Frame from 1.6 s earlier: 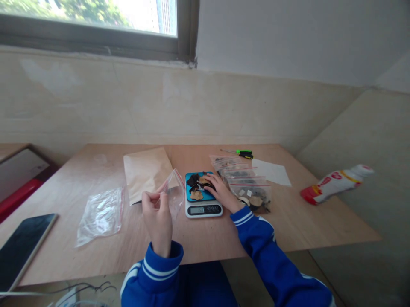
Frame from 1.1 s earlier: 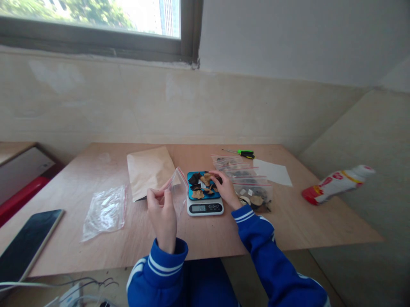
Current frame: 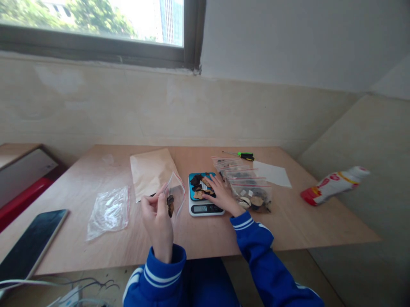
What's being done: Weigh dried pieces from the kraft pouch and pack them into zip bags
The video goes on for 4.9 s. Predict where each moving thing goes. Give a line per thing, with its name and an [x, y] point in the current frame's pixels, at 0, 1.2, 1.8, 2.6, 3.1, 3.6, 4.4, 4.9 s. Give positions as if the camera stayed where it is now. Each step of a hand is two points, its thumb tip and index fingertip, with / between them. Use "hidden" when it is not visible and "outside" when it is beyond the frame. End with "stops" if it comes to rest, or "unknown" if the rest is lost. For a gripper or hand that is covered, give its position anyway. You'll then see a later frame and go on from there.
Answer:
clear zip bag with red seal: [173, 195] [178, 197] [169, 201] [171, 200] [174, 201] [176, 205] [179, 210] [187, 214]
batch of dark and tan dried pieces: [200, 187] [190, 189] [168, 207] [170, 207] [176, 203] [177, 206] [179, 211] [192, 218]
right hand: [202, 195]/[203, 178] [187, 197]/[182, 185] [195, 171]/[189, 169] [207, 176]/[202, 172] [174, 199]/[172, 181] [202, 195]/[198, 183] [188, 197]/[182, 179] [206, 190]/[204, 193]

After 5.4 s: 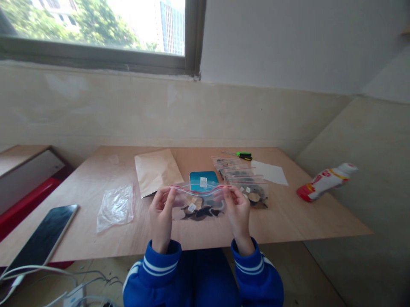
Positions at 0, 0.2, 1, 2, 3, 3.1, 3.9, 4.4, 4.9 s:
clear zip bag with red seal: [199, 203] [197, 209] [204, 218] [207, 227] [203, 227] [200, 227] [198, 230] stops
batch of dark and tan dried pieces: [199, 210] [199, 212] [204, 221] [208, 232] [202, 231] [200, 231] [199, 235] [203, 237] [202, 237]
left hand: [175, 190]/[177, 191] [171, 193]/[172, 194] [195, 209]/[197, 209] [200, 223]/[197, 214] [192, 219]/[192, 217] [190, 219]/[189, 218] [181, 216]/[182, 217] [176, 216]/[176, 218] [169, 213]/[173, 220]
right hand: [223, 186]/[219, 189] [229, 195]/[221, 199] [205, 206]/[202, 208] [211, 212]/[209, 219] [198, 226]/[199, 204] [202, 221]/[198, 213] [208, 216]/[200, 225] [218, 217]/[214, 227] [224, 218]/[219, 223]

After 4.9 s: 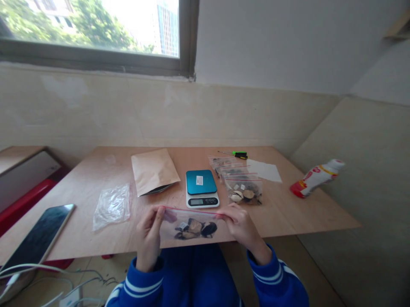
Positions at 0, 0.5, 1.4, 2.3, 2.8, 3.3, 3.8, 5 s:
clear zip bag with red seal: [192, 227] [221, 209] [242, 188] stops
kraft paper pouch: [154, 172] [154, 172] [154, 167] [155, 178] [154, 180] [152, 174] [158, 172] [156, 173]
batch of dark and tan dried pieces: [195, 229] [227, 212] [243, 192] stops
batch of mostly dark dried pieces: hidden hidden hidden hidden hidden hidden [159, 176] [198, 179]
left hand: [164, 208]/[168, 215] [172, 199]/[180, 198] [158, 181]/[160, 176] [162, 187]/[165, 177] [162, 197]/[167, 186] [158, 181]/[161, 175] [156, 166]/[158, 167] [155, 169]/[156, 167]
right hand: [218, 213]/[213, 218] [234, 192]/[231, 193] [260, 177]/[265, 172] unknown

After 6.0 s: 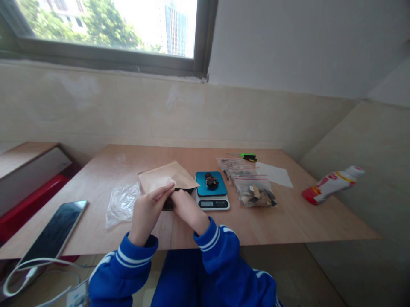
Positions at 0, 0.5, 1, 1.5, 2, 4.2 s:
kraft paper pouch: [167, 180] [167, 176] [163, 172] [162, 176] [161, 180] [165, 187]
left hand: [170, 192]/[172, 185] [167, 178]/[169, 174] [157, 172]/[157, 167] [159, 183]/[159, 178] [166, 203]/[170, 197] [162, 209]/[168, 200]

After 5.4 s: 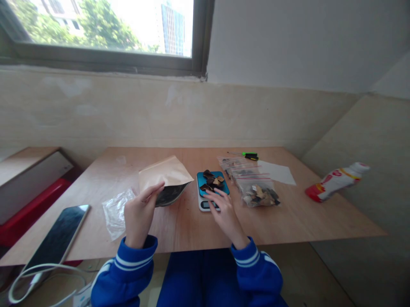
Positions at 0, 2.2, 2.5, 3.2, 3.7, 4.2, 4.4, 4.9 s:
kraft paper pouch: [165, 179] [173, 196] [172, 187] [170, 179] [166, 172] [162, 172] stops
long tan dried slice: hidden hidden hidden [230, 182] [223, 183] [224, 187] stops
left hand: [160, 189]/[161, 184] [174, 225]/[181, 212] [171, 205]/[175, 197] [167, 187]/[169, 182] [166, 181]/[167, 178] [155, 196]/[156, 189] [140, 203]/[137, 197] [140, 205]/[136, 204]

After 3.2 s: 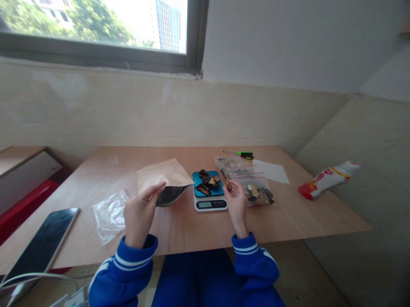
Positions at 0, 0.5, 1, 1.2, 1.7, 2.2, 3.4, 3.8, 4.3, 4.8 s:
kraft paper pouch: [165, 180] [161, 172] [157, 173] [157, 174] [157, 174] [157, 171] [159, 173] [159, 174] [162, 174] [156, 174]
long tan dried slice: [226, 182] [219, 182] [220, 187] stops
flat dark dried slice: hidden hidden hidden hidden hidden [216, 175] [181, 267] [181, 263] [170, 181] hidden
left hand: [162, 188]/[163, 183] [160, 182]/[162, 178] [150, 197]/[150, 190] [133, 205]/[130, 199] [134, 206]/[129, 206] [154, 195]/[150, 183] [154, 182]/[154, 177] [154, 184]/[154, 179] [158, 180]/[158, 175] [147, 198]/[148, 193]
right hand: [224, 185]/[228, 180] [221, 184]/[220, 179] [245, 249]/[234, 249] [240, 253]/[228, 254] [236, 250]/[224, 251] [219, 175]/[218, 174] [191, 262]/[189, 262] [192, 257]/[189, 259] [178, 185]/[174, 178] [206, 235]/[195, 230]

